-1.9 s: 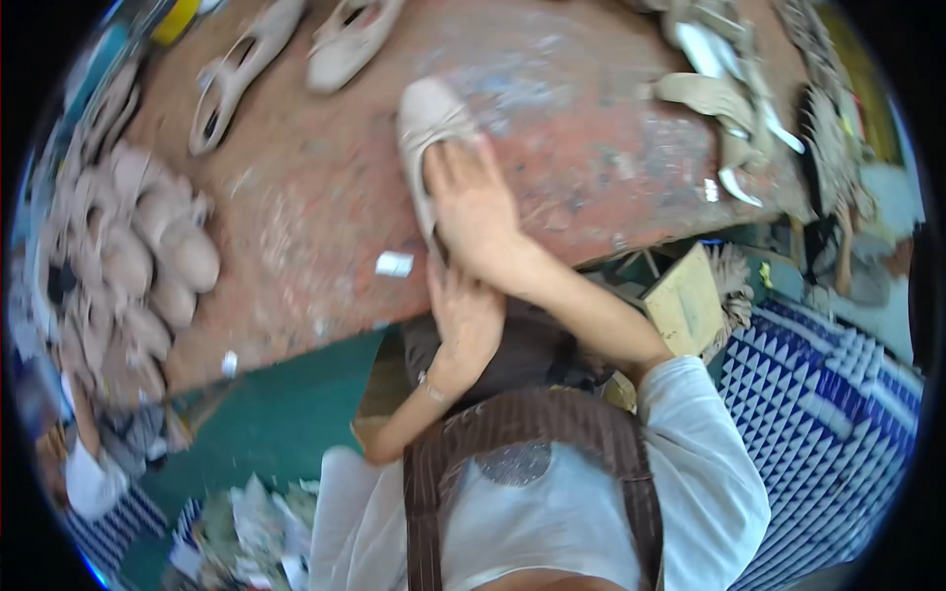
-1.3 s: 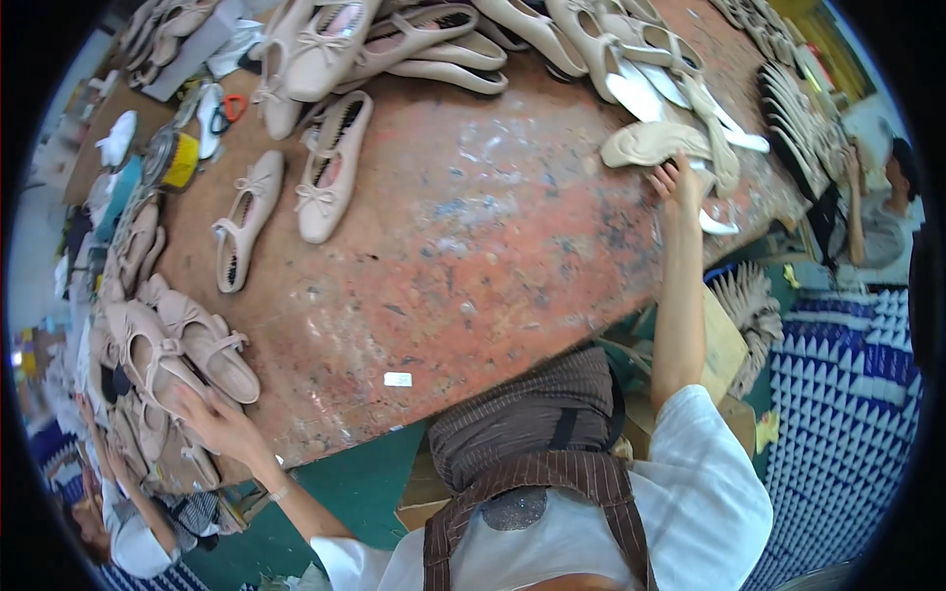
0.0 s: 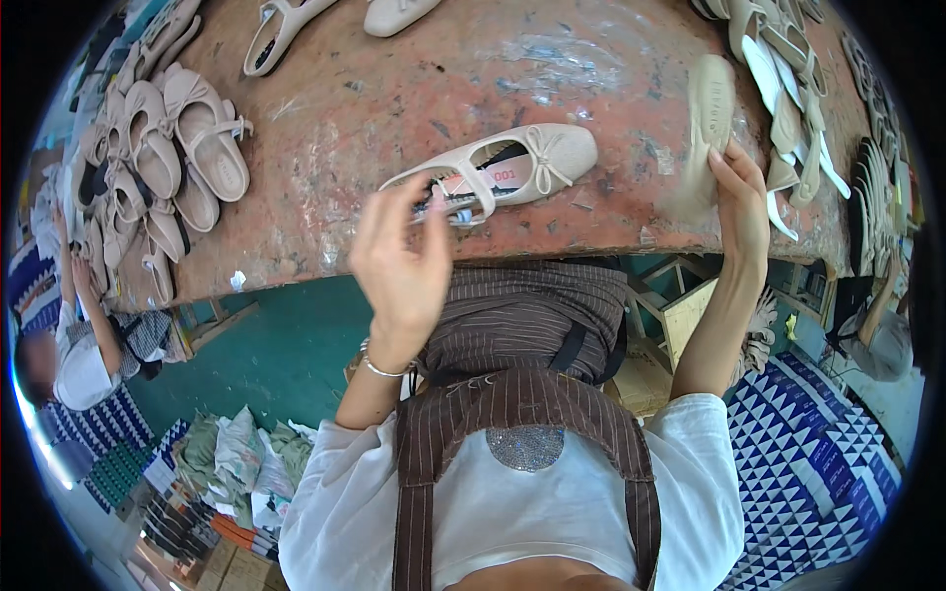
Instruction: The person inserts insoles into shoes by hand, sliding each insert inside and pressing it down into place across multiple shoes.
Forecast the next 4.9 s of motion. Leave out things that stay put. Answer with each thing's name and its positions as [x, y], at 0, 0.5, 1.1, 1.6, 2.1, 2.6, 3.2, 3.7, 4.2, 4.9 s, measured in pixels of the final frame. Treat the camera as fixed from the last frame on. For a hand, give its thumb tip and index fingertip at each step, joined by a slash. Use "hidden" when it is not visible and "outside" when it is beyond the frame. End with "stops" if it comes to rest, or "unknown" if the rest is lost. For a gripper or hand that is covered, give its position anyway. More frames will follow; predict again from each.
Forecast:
beige and white insole: [704, 133] [565, 149] [479, 165] [472, 173] [475, 171] [478, 168] [490, 165] [488, 165] [487, 171] [483, 172]
left hand: [442, 205]/[423, 182] [429, 201]/[381, 171] [443, 216]/[395, 171] [424, 192]/[398, 172] [396, 181]/[399, 174] [404, 200]/[394, 184] [439, 243]/[437, 234] [427, 245]/[433, 230] [415, 237]/[429, 231] [423, 244]/[429, 231]
right hand: [708, 142]/[693, 116] [613, 186]/[606, 140] [489, 199]/[467, 183] [479, 200]/[466, 196] [460, 211]/[412, 197] [524, 180]/[500, 174] [550, 176]/[536, 159] [465, 236]/[456, 227] [464, 237]/[458, 233] [460, 239]/[451, 230]

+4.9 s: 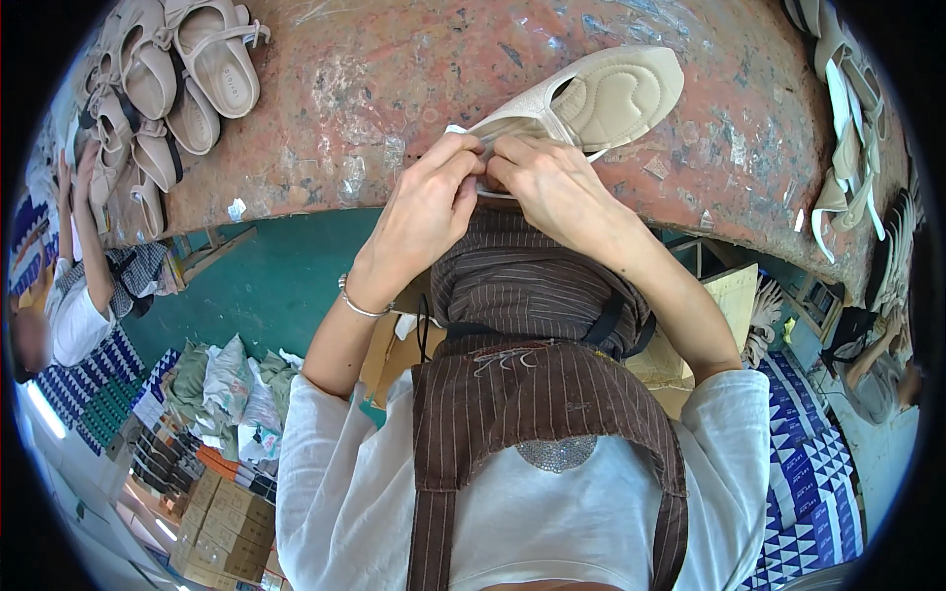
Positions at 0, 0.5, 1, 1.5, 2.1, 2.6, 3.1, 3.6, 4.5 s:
beige ballet shoe: [554, 121] [548, 129] [598, 103] [605, 90] [602, 92] [591, 81] [300, 1] [274, 17] [274, 17]
beige and white insole: [573, 115] [564, 122] [609, 115] [595, 85] hidden hidden hidden hidden hidden
beige and white insole: hidden hidden hidden hidden hidden hidden hidden [806, 133] [732, 60]
left hand: [469, 182]/[479, 168] [461, 200]/[481, 193] [576, 213]/[594, 179] [576, 207]/[589, 174] [581, 211]/[591, 178] [573, 212]/[583, 175] [322, 118]/[315, 130] outside [684, 7]/[679, 6]
right hand: [512, 182]/[502, 170] [607, 151]/[595, 130] [642, 127]/[643, 85] [607, 101]/[600, 65] [602, 119]/[618, 69] [585, 89]/[587, 70] [819, 123]/[818, 118] [814, 121]/[832, 144] [824, 187]/[826, 163]

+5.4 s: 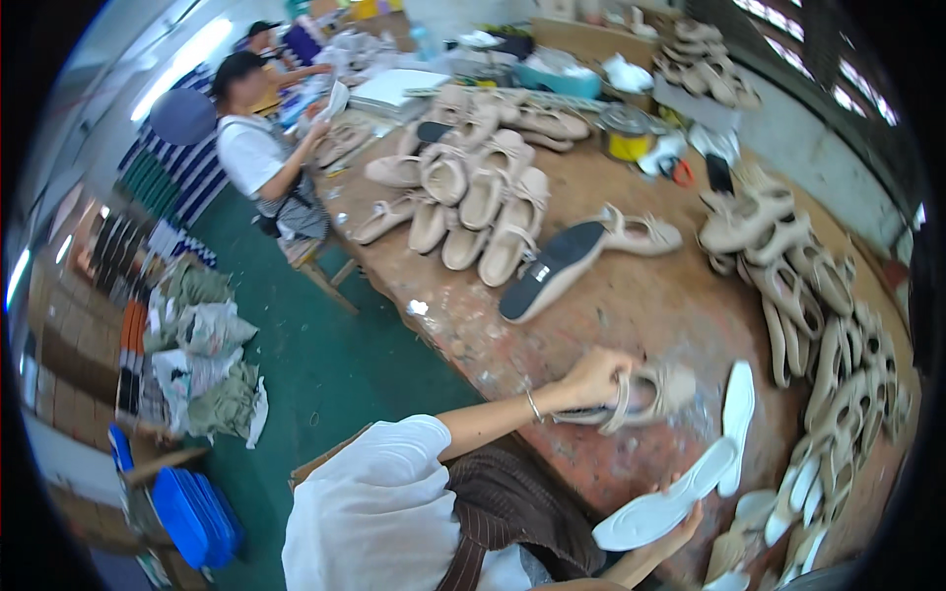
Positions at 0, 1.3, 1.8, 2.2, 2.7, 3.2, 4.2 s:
beige ballet shoe: [624, 396] [590, 406] [595, 412] [593, 412] [596, 412] [598, 418] [594, 421]
beige and white insole: [668, 499] [642, 439] [647, 461] [643, 463] [645, 441] [613, 428] [602, 429]
left hand: [623, 387]/[615, 382] [605, 426]/[599, 418] [603, 438]/[605, 426] [602, 439]/[604, 420] [596, 432]/[597, 417] [553, 408]/[549, 375] [549, 378]/[547, 382]
right hand: [700, 502]/[688, 473] [686, 424]/[651, 413] [676, 448]/[652, 437] [672, 445]/[649, 438] [660, 483]/[667, 460] [595, 437]/[594, 428] [572, 442]/[566, 421]

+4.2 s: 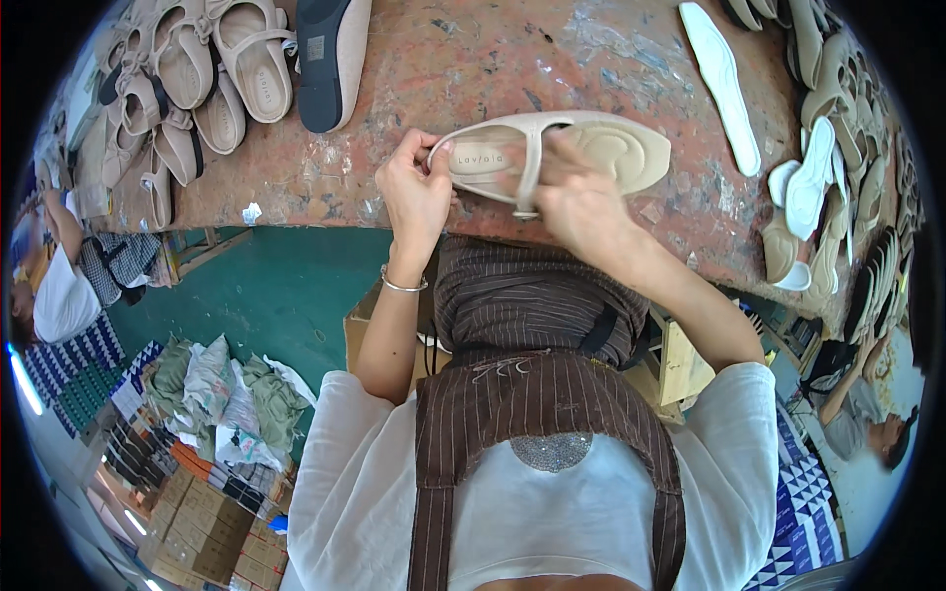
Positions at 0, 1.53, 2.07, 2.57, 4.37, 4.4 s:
beige ballet shoe: [540, 158] [577, 136] [577, 132] [528, 114] outside outside
beige and white insole: [556, 158] [587, 139] [559, 120] [526, 101] hidden hidden
beige and white insole: [720, 89] [720, 89] [720, 89] [720, 89] [632, 187] [608, 184]
left hand: [442, 142]/[444, 146] [569, 249]/[577, 210] [567, 245]/[574, 206] [523, 216]/[517, 179] [469, 174]/[424, 126] [471, 183]/[428, 135]
right hand: [532, 197]/[504, 176] [565, 164]/[575, 123] [580, 146]/[589, 112] [640, 137]/[629, 111] [598, 205]/[580, 188] [588, 202]/[570, 187]

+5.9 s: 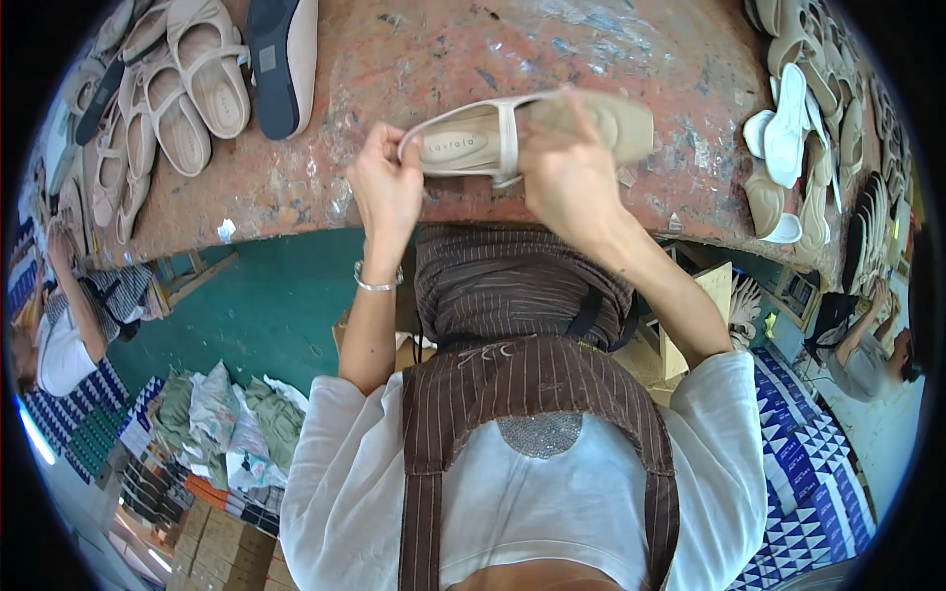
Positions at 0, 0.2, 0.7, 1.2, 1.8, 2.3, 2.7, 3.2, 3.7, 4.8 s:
beige ballet shoe: [514, 136] [552, 105] [548, 91] [552, 88] [462, 81] [155, 91] stops
beige ballet shoe: hidden hidden hidden hidden outside outside [728, 1] [513, 130] [507, 132] [525, 125]
beige and white insole: [532, 136] [558, 102] hidden hidden hidden hidden hidden hidden hidden hidden
beige and white insole: [786, 126] [786, 126] [786, 126] [786, 126] [786, 126] [789, 126] [784, 174] [610, 146] [533, 132] [532, 121]
left hand: [417, 140]/[413, 151] [506, 186]/[486, 197] [554, 211]/[555, 170] [549, 212]/[554, 172] [470, 192]/[462, 174] [725, 8]/outside outside [414, 148]/[378, 120] [459, 164]/[409, 125] [464, 158]/[454, 170]
right hand: [541, 156]/[529, 130] [583, 71]/[582, 45] [552, 103]/[545, 71] [548, 103]/[546, 75] [604, 82]/[585, 60] [797, 122]/[796, 117] [825, 193]/[798, 139] [594, 166]/[577, 145] [507, 152]/[485, 140] [573, 80]/[572, 69]

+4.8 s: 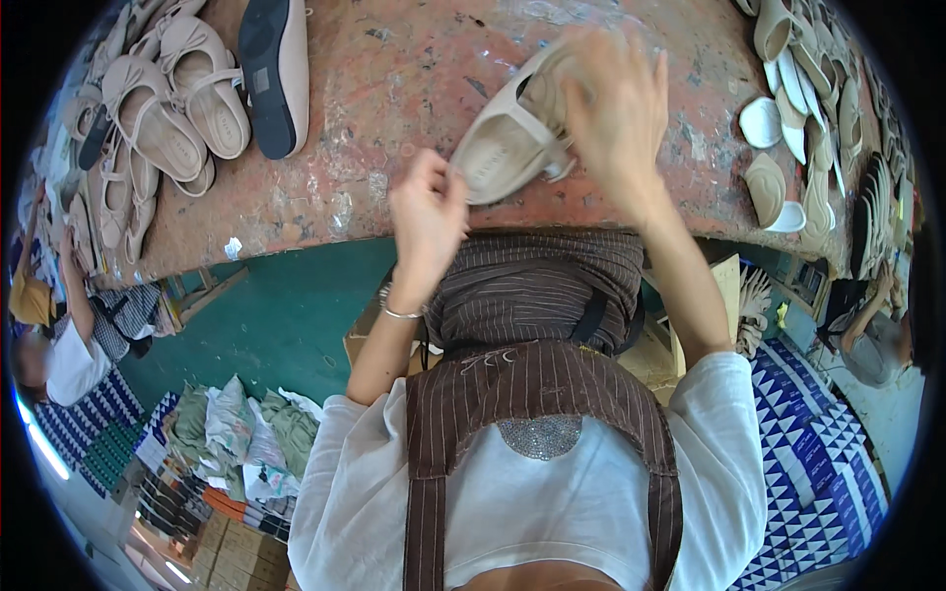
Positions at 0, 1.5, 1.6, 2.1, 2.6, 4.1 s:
beige ballet shoe: [517, 130] [545, 102] [534, 86] [131, 72] [165, 59] [165, 59]
beige ballet shoe: outside outside outside outside outside [597, 77]
beige and white insole: [772, 197] [772, 197] [772, 197] [772, 197] [806, 238] [779, 185]
left hand: [461, 167]/[452, 178] [552, 219]/[556, 180] [552, 210]/[552, 174] [181, 118]/[148, 109] outside [553, 55]/[560, 45]
right hand: [562, 82]/[560, 70] [541, 113]/[545, 88] [530, 95]/[532, 97] [780, 226]/[763, 247] [795, 241]/[794, 220] [796, 194]/[774, 168]

